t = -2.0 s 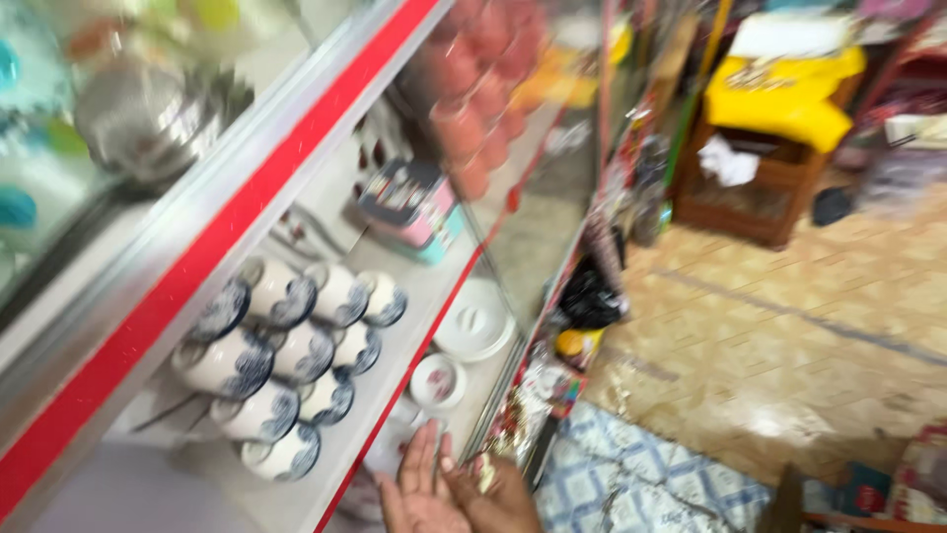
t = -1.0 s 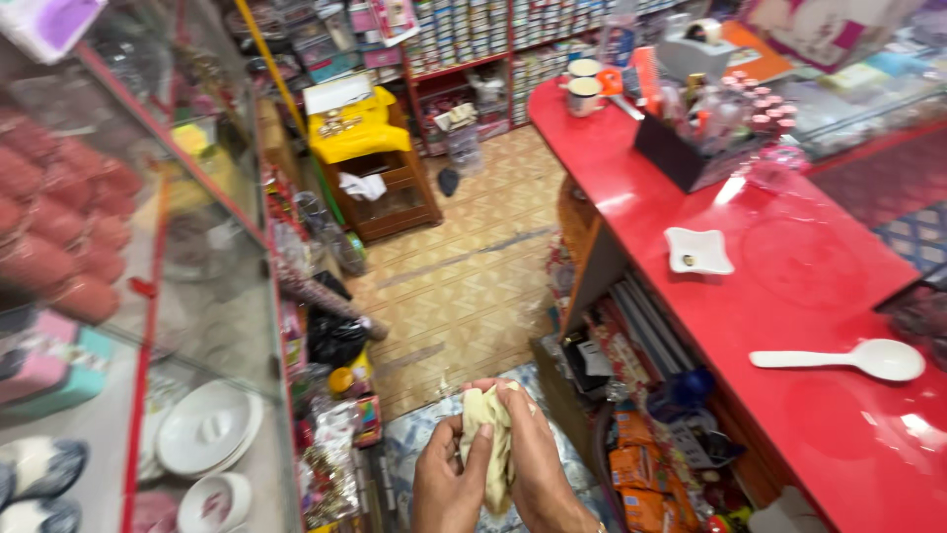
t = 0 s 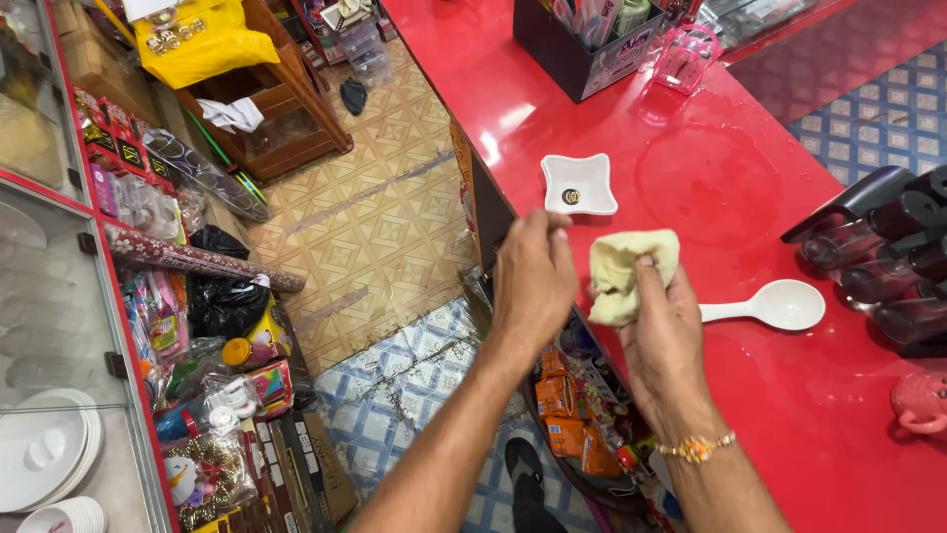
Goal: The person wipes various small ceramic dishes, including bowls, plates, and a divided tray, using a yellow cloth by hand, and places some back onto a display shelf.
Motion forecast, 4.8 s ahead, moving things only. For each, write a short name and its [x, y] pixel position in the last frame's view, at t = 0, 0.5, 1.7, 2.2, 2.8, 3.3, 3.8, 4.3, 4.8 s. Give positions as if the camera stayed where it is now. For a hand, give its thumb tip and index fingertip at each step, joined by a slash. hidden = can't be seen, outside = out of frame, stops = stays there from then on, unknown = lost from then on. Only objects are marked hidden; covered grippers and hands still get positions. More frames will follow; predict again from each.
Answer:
pale yellow cloth: [630, 269] [633, 211] [618, 258] [433, 427] outside [351, 528] [364, 522] [325, 500] [381, 447]
small white square dish: [579, 185] [568, 187] [576, 239] [464, 327] [444, 374] [417, 389] [407, 395] [397, 373] [404, 362]
left hand: [558, 230]/[562, 226] [561, 199]/[539, 191] [538, 243]/[521, 242] [406, 395]/[427, 331] [362, 461]/[414, 439] [305, 480]/[376, 455] [284, 483]/[395, 431] [286, 464]/[372, 419] [312, 439]/[372, 407]
right hand: [648, 257]/[628, 246] [625, 214]/[625, 193] [617, 284]/[627, 240] [422, 442]/[428, 396] outside/[377, 504] outside/[345, 496] [343, 522]/[357, 464] outside [339, 465]/[358, 451]

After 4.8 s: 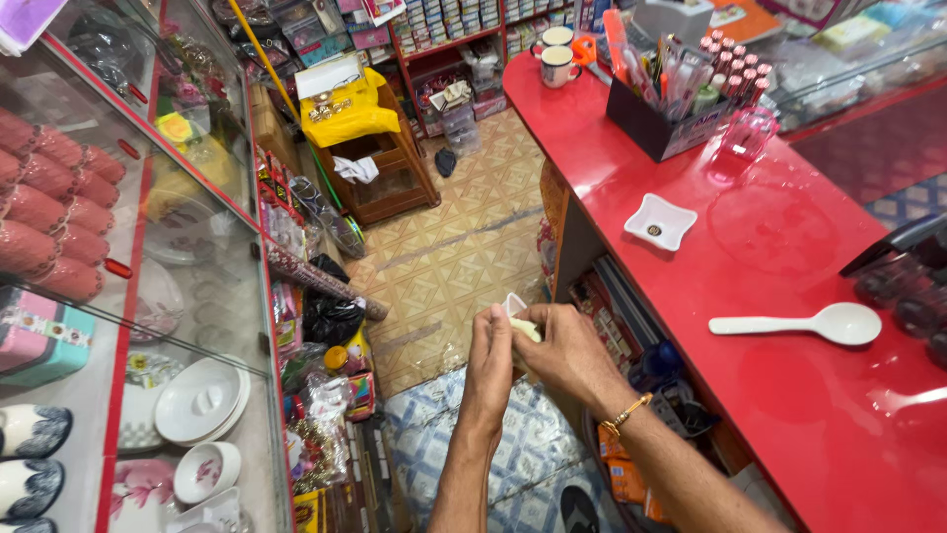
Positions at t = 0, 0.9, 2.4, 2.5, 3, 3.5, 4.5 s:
pale yellow cloth: [525, 329] [551, 304] [519, 269] [530, 270] [526, 281] [547, 231] [574, 296]
small white square dish: [515, 318] [478, 318] [482, 283] [488, 274] [512, 318] [534, 292] [520, 286]
left hand: [492, 311]/[515, 314] [457, 302]/[475, 302] [491, 285]/[467, 277] [496, 273]/[467, 248] [507, 293]/[495, 299] [521, 274]/[525, 279] [503, 273]/[500, 260]
right hand: [504, 331]/[507, 335] [561, 284]/[550, 283] [501, 276]/[522, 281] [507, 275]/[524, 280] [517, 292]/[529, 282] [549, 233]/[524, 218] [547, 276]/[541, 291]

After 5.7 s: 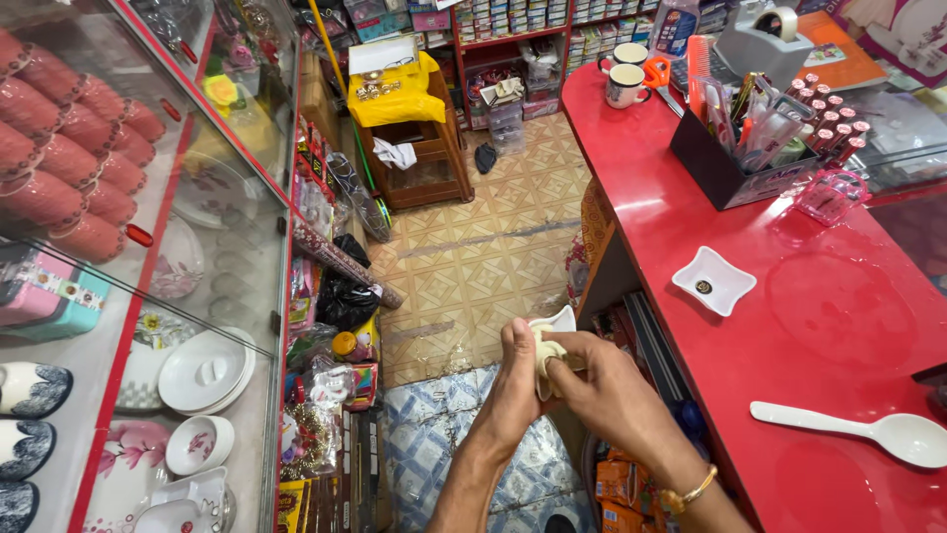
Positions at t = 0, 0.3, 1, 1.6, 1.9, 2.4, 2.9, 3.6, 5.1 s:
pale yellow cloth: [547, 357] [551, 349] [536, 349] [515, 313] [512, 306] [513, 349] [501, 330] [356, 416] hidden
small white square dish: [552, 341] [538, 346] [538, 329] [521, 300] [505, 317] [513, 345] [483, 364] [305, 378] hidden
left hand: [510, 324]/[547, 322] [489, 334]/[535, 319] [497, 334]/[529, 323] [468, 303]/[534, 294] [453, 307]/[511, 293] [465, 326]/[509, 324] [468, 346]/[473, 333] [284, 368]/[307, 358] [203, 512]/[167, 526]
right hand: [546, 364]/[539, 347] [559, 364]/[552, 333] [537, 356]/[532, 335] [517, 328]/[515, 305] [523, 330]/[521, 305] [539, 351]/[519, 321] [536, 351]/[504, 316] [320, 375]/[338, 363] [178, 473]/[187, 465]

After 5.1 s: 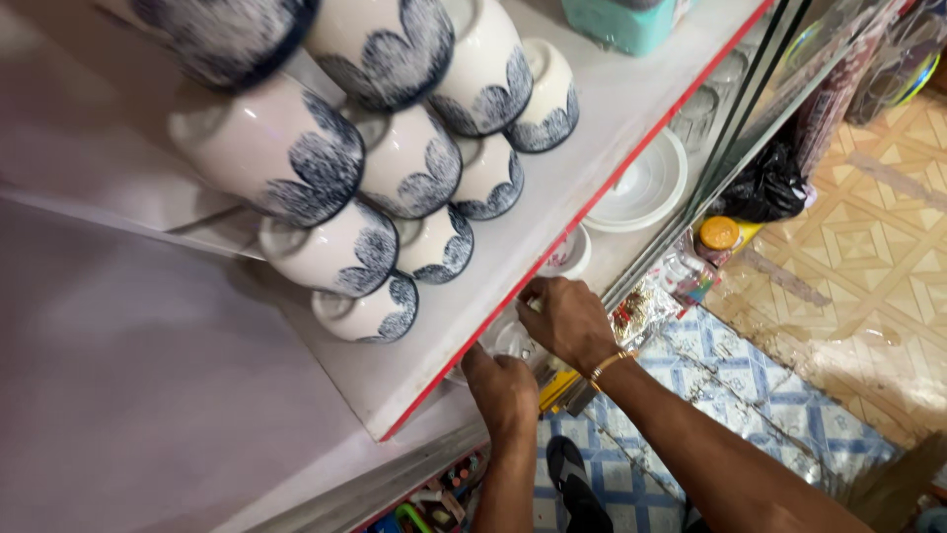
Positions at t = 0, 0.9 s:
right hand: [520, 308]/[527, 300] [531, 289]/[533, 277]

